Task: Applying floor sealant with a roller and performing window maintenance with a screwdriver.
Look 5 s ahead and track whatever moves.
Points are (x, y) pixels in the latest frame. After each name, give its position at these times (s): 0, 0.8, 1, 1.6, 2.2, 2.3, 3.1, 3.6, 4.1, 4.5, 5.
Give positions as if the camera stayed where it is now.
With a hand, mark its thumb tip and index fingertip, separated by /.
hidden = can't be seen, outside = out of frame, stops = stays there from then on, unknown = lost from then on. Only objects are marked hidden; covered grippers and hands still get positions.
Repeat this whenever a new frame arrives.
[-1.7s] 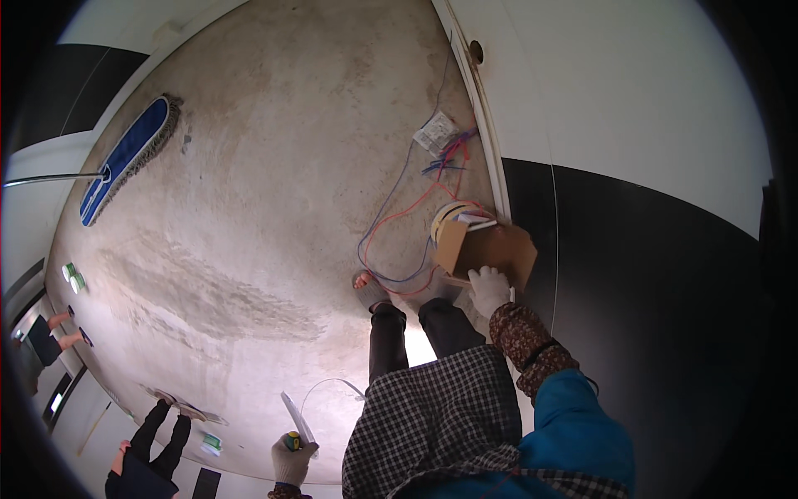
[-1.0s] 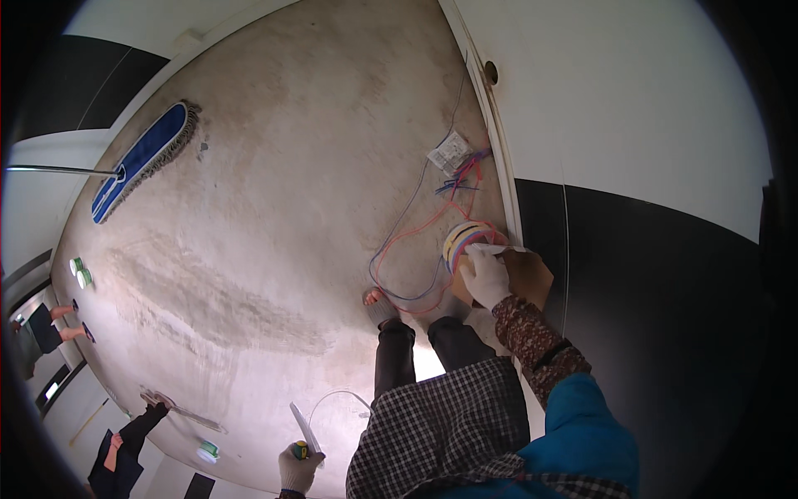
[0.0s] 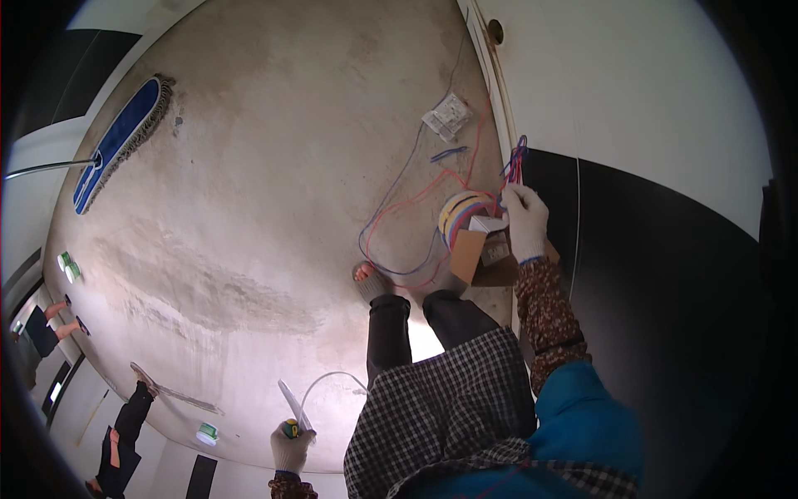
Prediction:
white plastic bucket lid with tear strip: (298, 407) (294, 407) (304, 410) (313, 404) (299, 383) (301, 371) (337, 366) (260, 347) (241, 360) (302, 388) (626, 484)
green and yellow screwdriver: (296, 430) (295, 446) (303, 448) (312, 449) (298, 461) (298, 461) outside (263, 465) (239, 483) outside hidden
small bundle of red and blue wires: (515, 168) (494, 286) (490, 281) (499, 279) (503, 335) (500, 342) hidden hidden hidden hidden hidden
right hand: (506, 192)/(503, 191) (499, 309)/(503, 293) (494, 300)/(497, 295) (509, 280)/(516, 271) (495, 358)/(496, 349) (483, 376)/(484, 362) outside (562, 398)/(569, 378) (522, 431)/(528, 414) (553, 383)/(553, 382) (560, 462)/(556, 461)

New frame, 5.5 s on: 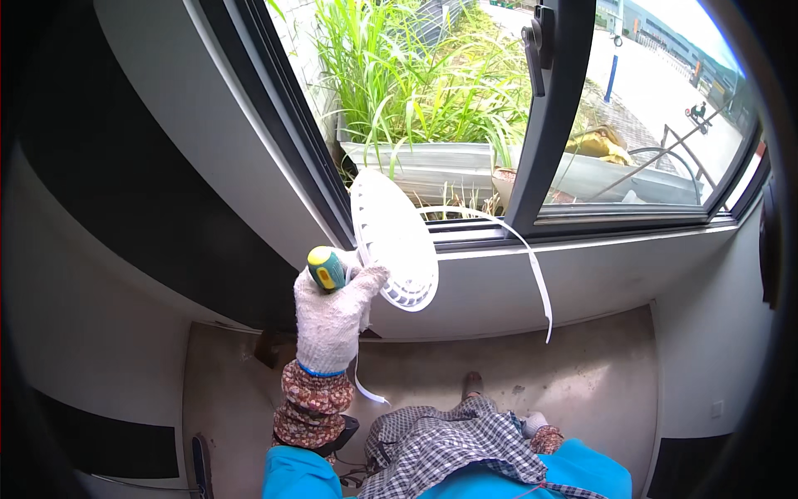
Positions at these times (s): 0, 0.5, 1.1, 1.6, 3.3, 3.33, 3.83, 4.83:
white plastic bucket lid with tear strip: (394, 240) (406, 174) (435, 249) (435, 249) hidden hidden hidden hidden
green and yellow screwdriver: (327, 269) (386, 130) (383, 136) (377, 110) (425, 402) (425, 407) (438, 435) (419, 445)
left hand: (376, 273)/(363, 277) (409, 138)/(401, 139) (399, 132)/(395, 141) (403, 103)/(401, 105) (402, 405)/(411, 405) (402, 410)/(412, 411) (425, 448)/(437, 445) (434, 460)/(434, 457)
right hand: (510, 423)/(514, 427) (546, 382)/(545, 386) (541, 390)/(541, 395) (544, 391)/(545, 395) (441, 388)/(437, 386) (439, 393)/(436, 391) (441, 420)/(441, 416) (410, 441)/(409, 447)

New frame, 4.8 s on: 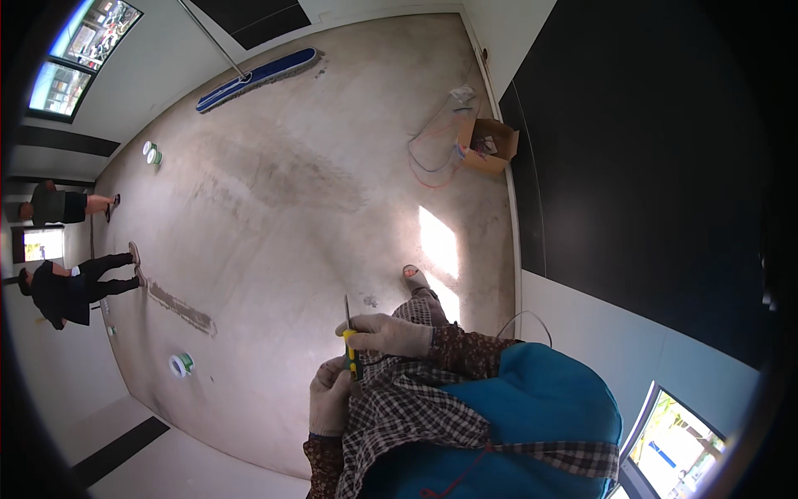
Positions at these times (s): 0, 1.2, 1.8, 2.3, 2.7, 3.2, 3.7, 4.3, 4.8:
green and yellow screwdriver: (350, 346) (362, 348) (372, 328) (398, 325) (268, 339) (292, 335) (254, 444) (296, 497) (158, 423)
left hand: (348, 371)/(349, 362) (364, 375)/(364, 378) (353, 375)/(357, 388) (363, 370)/(368, 367) (245, 377)/(257, 381) (284, 364)/(297, 372) (266, 468)/(273, 470) outside (164, 466)/(163, 462)
right hand: (349, 341)/(342, 335) (358, 348)/(354, 342) (365, 324)/(359, 327) (380, 321)/(374, 316) (263, 351)/(265, 349) (287, 347)/(290, 346) (246, 452)/(247, 439) outside/(284, 490) (160, 436)/(169, 429)

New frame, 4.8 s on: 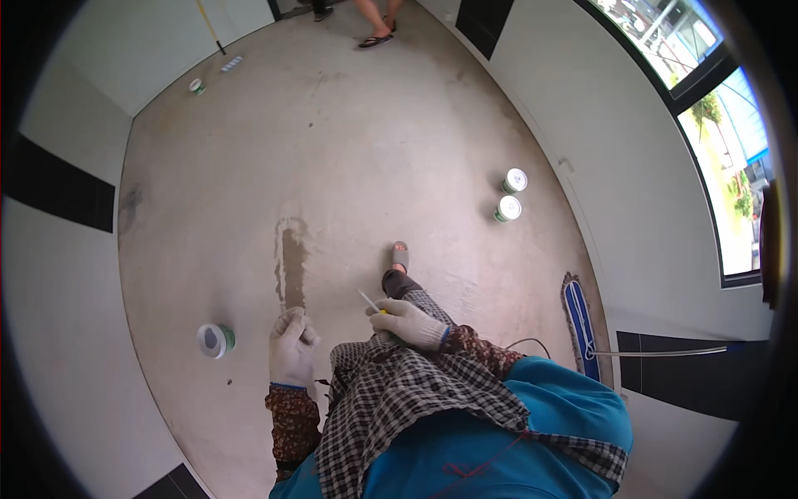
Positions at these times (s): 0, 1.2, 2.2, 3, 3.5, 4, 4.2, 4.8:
green and yellow screwdriver: (383, 313) (235, 172) (117, 57) (116, 8) hidden hidden hidden hidden
left hand: (299, 318)/(304, 315) (215, 166)/(223, 180) (104, 55)/(112, 61) (106, 10)/(109, 16) unknown
right hand: (376, 323)/(371, 322) (225, 179)/(233, 182) (119, 56)/(127, 69) (120, 4)/(120, 16) unknown

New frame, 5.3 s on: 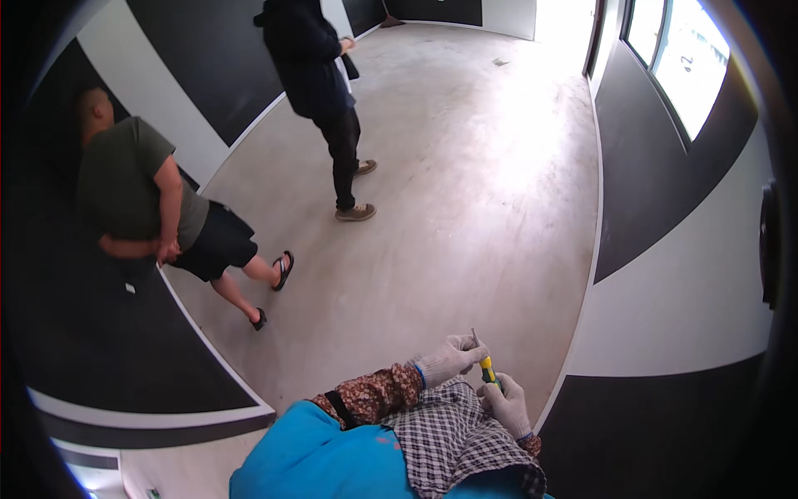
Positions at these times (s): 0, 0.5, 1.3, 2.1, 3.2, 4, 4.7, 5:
green and yellow screwdriver: (487, 369) (451, 346) (493, 335) (440, 319) (465, 256) (476, 170) (460, 121) (478, 94)
left hand: (486, 350)/(484, 359) (438, 334)/(436, 347) (485, 316)/(481, 327) (432, 306)/(436, 313) (462, 243)/(465, 249) (468, 157)/(480, 167) (456, 107)/(466, 115) (473, 87)/(481, 91)
right hand: (487, 388)/(485, 380) (459, 364)/(463, 350) (494, 349)/(498, 335) (445, 329)/(444, 327) (467, 266)/(469, 263) (484, 175)/(485, 184) (470, 121)/(469, 129) (485, 96)/(487, 103)

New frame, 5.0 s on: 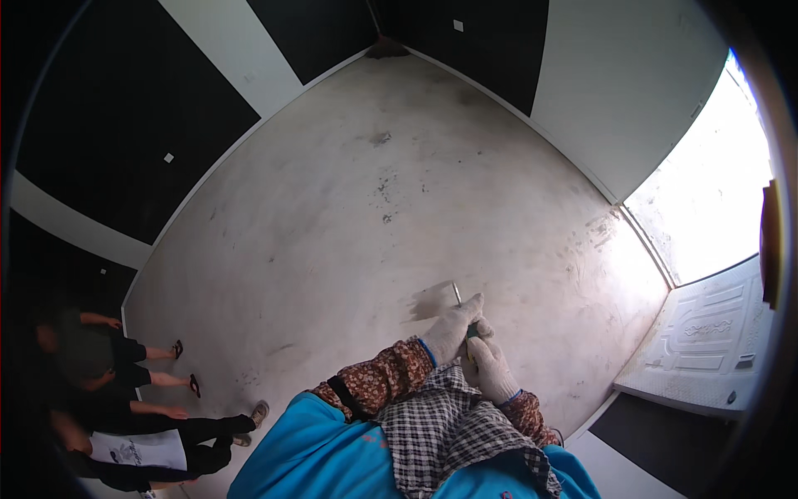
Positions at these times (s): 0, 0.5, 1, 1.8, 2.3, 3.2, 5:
green and yellow screwdriver: (469, 324) (598, 294) (655, 324) (689, 256) (679, 207) (697, 189) (721, 269)
left hand: (477, 294)/(482, 319) (600, 277)/(597, 292) (655, 313)/(653, 324) (690, 245)/(688, 252) (678, 197)/(677, 204) (697, 179)/(696, 185) (723, 272)/(722, 274)
right hand: (475, 342)/(468, 356) (601, 307)/(594, 308) (659, 334)/(661, 327) (690, 258)/(689, 263) (682, 212)/(678, 211) (700, 197)/(695, 193) (722, 268)/(719, 262)

